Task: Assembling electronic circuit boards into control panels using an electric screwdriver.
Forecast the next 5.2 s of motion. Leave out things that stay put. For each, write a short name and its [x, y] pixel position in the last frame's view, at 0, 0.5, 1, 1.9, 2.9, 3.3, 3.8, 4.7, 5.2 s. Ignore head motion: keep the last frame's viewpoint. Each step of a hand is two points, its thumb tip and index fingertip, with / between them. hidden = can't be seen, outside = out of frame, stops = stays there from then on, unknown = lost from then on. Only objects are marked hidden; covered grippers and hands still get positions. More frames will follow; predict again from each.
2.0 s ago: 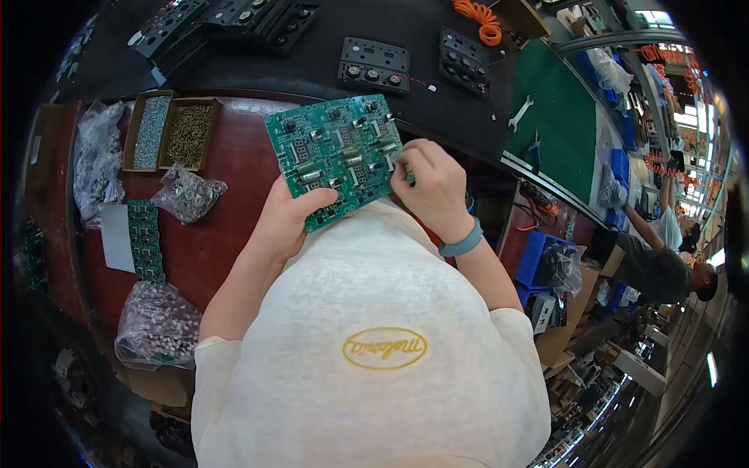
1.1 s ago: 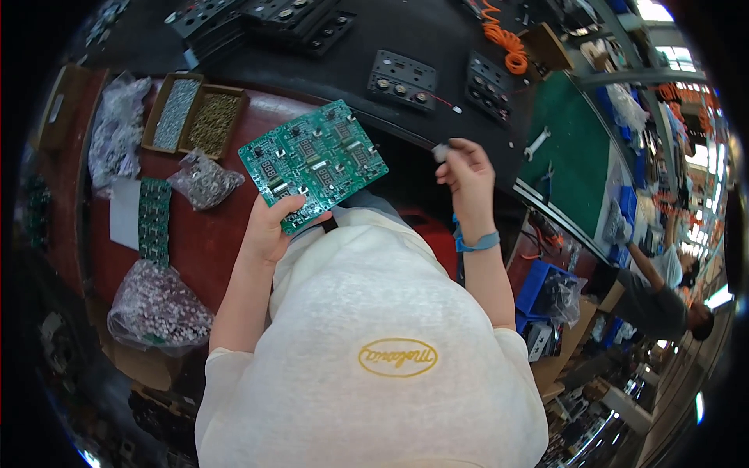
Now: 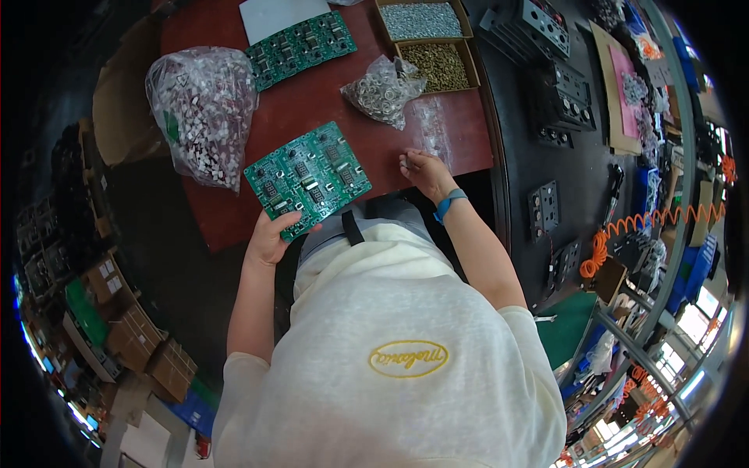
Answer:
green circuit board panel (middle strip): [308, 180] [320, 163] [332, 164] [188, 212] [327, 184] [337, 181] [310, 142] [219, 296] [212, 326]
large open cardboard box: [126, 103] [126, 103] [126, 103] [126, 103] [126, 103] [131, 108] [159, 172] [230, 277] [205, 294]
small pale scrap: [405, 160] [428, 160] [465, 150] hidden hidden hidden hidden hidden hidden
left hand: [299, 212]/[305, 187] [312, 195]/[320, 174] [334, 193]/[337, 170] [179, 255]/[186, 225] [148, 141]/[142, 131] [160, 144]/[162, 143] [199, 240]/[200, 237] [290, 329]/[291, 324] [225, 338]/[222, 333]
right hand: [407, 157]/[404, 149] [431, 164]/[427, 156] [473, 148]/[469, 139] [246, 195]/[243, 211] [347, 225]/[346, 242] [355, 224]/[348, 229] [343, 178]/[341, 191] [236, 294]/[244, 297] [224, 318]/[229, 316]

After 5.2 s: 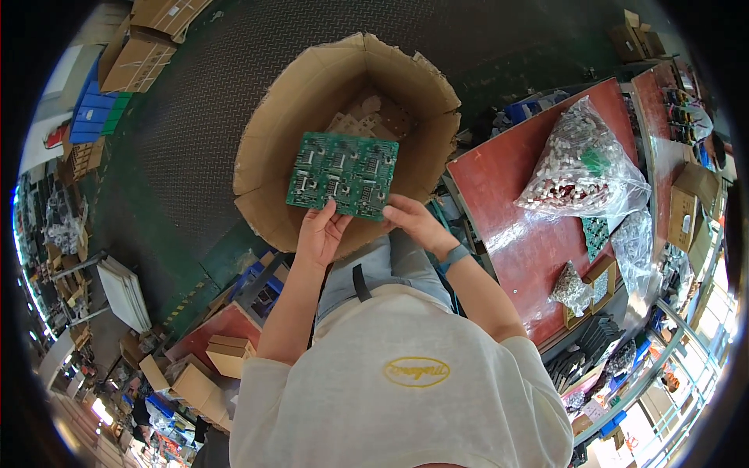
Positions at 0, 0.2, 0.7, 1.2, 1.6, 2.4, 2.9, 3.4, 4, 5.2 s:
green circuit board panel (middle strip): [342, 175] [321, 169] [373, 163] [444, 199] [474, 222] [497, 244] [506, 238] [513, 240] [533, 290] [527, 290]
green circuit board strip: hidden hidden hidden hidden hidden hidden [532, 270] [523, 271] [566, 306] [566, 306]
left hand: [331, 201]/[332, 190] [314, 200]/[313, 191] [353, 199]/[355, 181] [416, 188]/[407, 153] [475, 220]/[462, 185] [505, 245]/[501, 209] [509, 241]/[508, 208] [521, 230]/[517, 211] [538, 280]/[541, 267] [535, 282]/[537, 275]
right hand: [386, 209]/[377, 207] [386, 200]/[376, 192] [414, 180]/[407, 167] [467, 219]/[472, 197] [490, 238]/[499, 228] [506, 261]/[512, 261] [508, 258]/[518, 266] [521, 261]/[525, 264] [539, 297]/[539, 287] [530, 293]/[534, 293]

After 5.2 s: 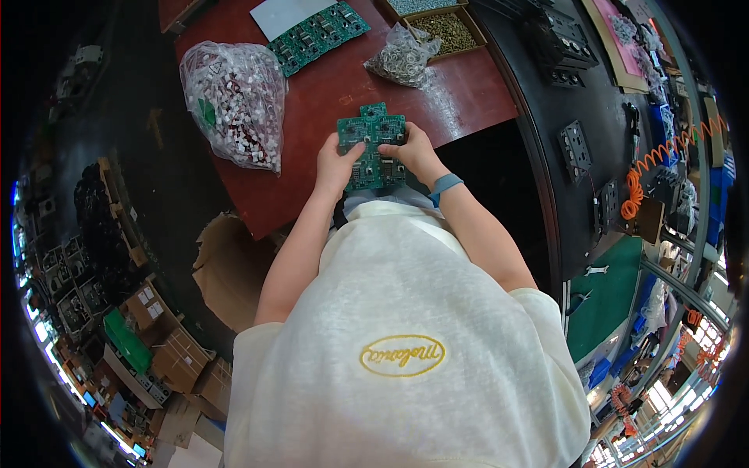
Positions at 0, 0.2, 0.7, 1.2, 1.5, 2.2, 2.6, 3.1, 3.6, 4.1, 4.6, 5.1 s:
green circuit board panel (middle strip): [377, 152] [374, 151] [387, 132] [420, 144] [434, 154] [446, 161] [455, 153] [535, 156] [605, 188] [630, 204] [607, 159] [603, 152]
green circuit board strip: [373, 110] [373, 110] [373, 110] [373, 110] [373, 110] [381, 133] [352, 104] [362, 100] stops
green circuit board strip: hidden hidden [344, 136] [313, 108] [316, 99] [314, 87] stops
black control panel with three knobs: [575, 151] [575, 151] [575, 151] [575, 151] [575, 151] [575, 151] [575, 151] [575, 151] [575, 151] [559, 151] [573, 161] [584, 159]
left hand: [362, 145]/[357, 138] [358, 143]/[352, 137] [347, 137]/[339, 135] [317, 96]/[314, 96] [326, 93]/[322, 89] [369, 129]/[361, 122] [333, 104]/[329, 100] [487, 161]/[492, 156] [578, 187]/[577, 187] [552, 131]/[548, 115] [564, 148]/[563, 141] [575, 149]/[572, 140]
right hand: [380, 148]/[390, 132] [375, 146]/[388, 130] [378, 137]/[398, 126] [421, 136]/[426, 132] [432, 147]/[438, 144] [447, 153]/[452, 150] [464, 151]/[464, 144] [531, 167]/[525, 154] [608, 200]/[594, 181] [637, 214]/[626, 194] [593, 175]/[604, 168] [593, 170]/[606, 158]

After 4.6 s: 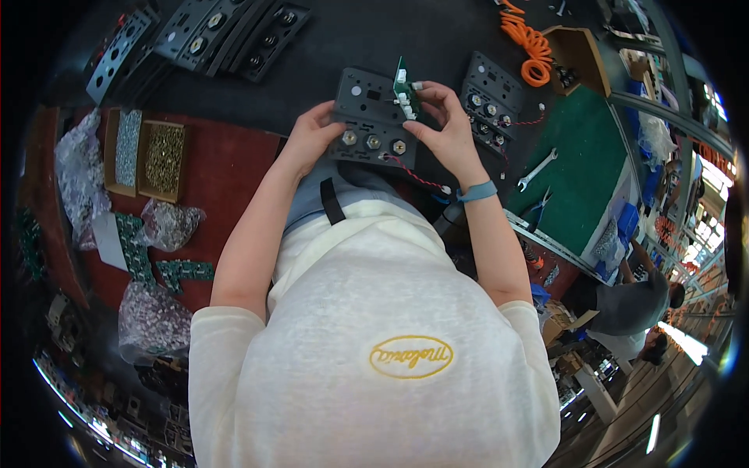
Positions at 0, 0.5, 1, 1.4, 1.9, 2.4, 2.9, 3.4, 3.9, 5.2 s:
green circuit board panel (middle strip): [404, 90] [386, 95] [383, 98] [377, 99] [378, 89] [364, 78] stops
black control panel with three knobs: [374, 121] [376, 120] [379, 125] [377, 124] [371, 110] [354, 97] [366, 102] stops
orange and black electric screwdriver: [532, 259] [532, 259] [532, 259] [532, 259] [532, 259] [532, 259] [532, 259] [527, 257] [572, 248] [600, 340]
left hand: [345, 126]/[347, 103] [347, 127]/[347, 102] [348, 128]/[352, 105] [346, 129]/[352, 104] [332, 118]/[337, 98] [306, 100]/[312, 82] [309, 105]/[311, 92] [302, 101]/[303, 93] [486, 221]/[516, 184] [163, 155]/[161, 147]
right hand: [407, 125]/[421, 93] [399, 122]/[405, 87] [400, 124]/[404, 86] [396, 125]/[395, 85] [506, 182]/[512, 179] [504, 263]/[501, 262] [529, 247]/[520, 246] [529, 251]/[525, 249] [538, 231]/[551, 208] [654, 347]/[677, 298]

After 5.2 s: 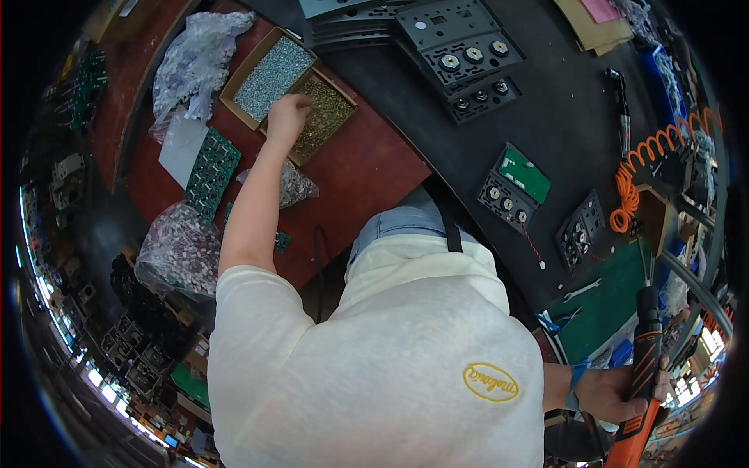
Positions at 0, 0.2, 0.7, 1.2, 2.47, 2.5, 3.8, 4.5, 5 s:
orange and black electric screwdriver: [641, 380] [639, 366] [624, 324] [622, 325] [642, 329] [646, 326] [668, 271] [646, 297] [640, 297]
small brass screw: hidden hidden [429, 146] [509, 213] [582, 256] [579, 253] [575, 226] [584, 237] [581, 235]
left hand: [306, 111]/[307, 101] [300, 106]/[301, 101] [422, 138]/[434, 138] [507, 203]/[509, 206] [528, 196]/[522, 204] [531, 186]/[523, 195] [508, 193]/[528, 172] stops
right hand: [643, 406]/[656, 389] [649, 383]/[659, 366] [630, 359]/[654, 321] [614, 361]/[648, 329] [617, 345]/[638, 323] [619, 340]/[637, 320] [610, 264]/[622, 262] [608, 268]/[620, 267] [598, 262]/[615, 263]

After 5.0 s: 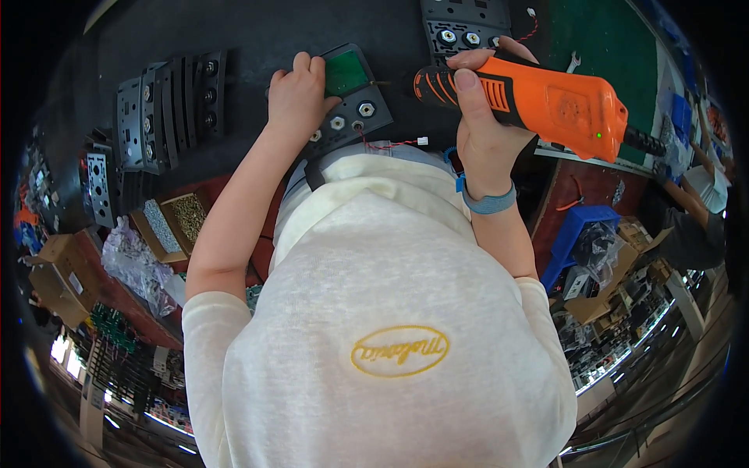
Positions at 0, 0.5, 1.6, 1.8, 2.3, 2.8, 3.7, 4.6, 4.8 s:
orange and black electric screwdriver: [522, 98] [509, 101] [503, 87] [496, 95] [455, 146] [452, 133] [451, 94] outside outside
small brass screw: [376, 82] [356, 88] [344, 89] [340, 92] hidden hidden hidden hidden hidden
right hand: [455, 75]/[498, 41] [444, 74]/[494, 41] [449, 55]/[498, 36] [442, 63]/[490, 42] [385, 113]/[437, 76] [380, 110]/[424, 69] [381, 75]/[421, 38] outside [335, 15]/outside

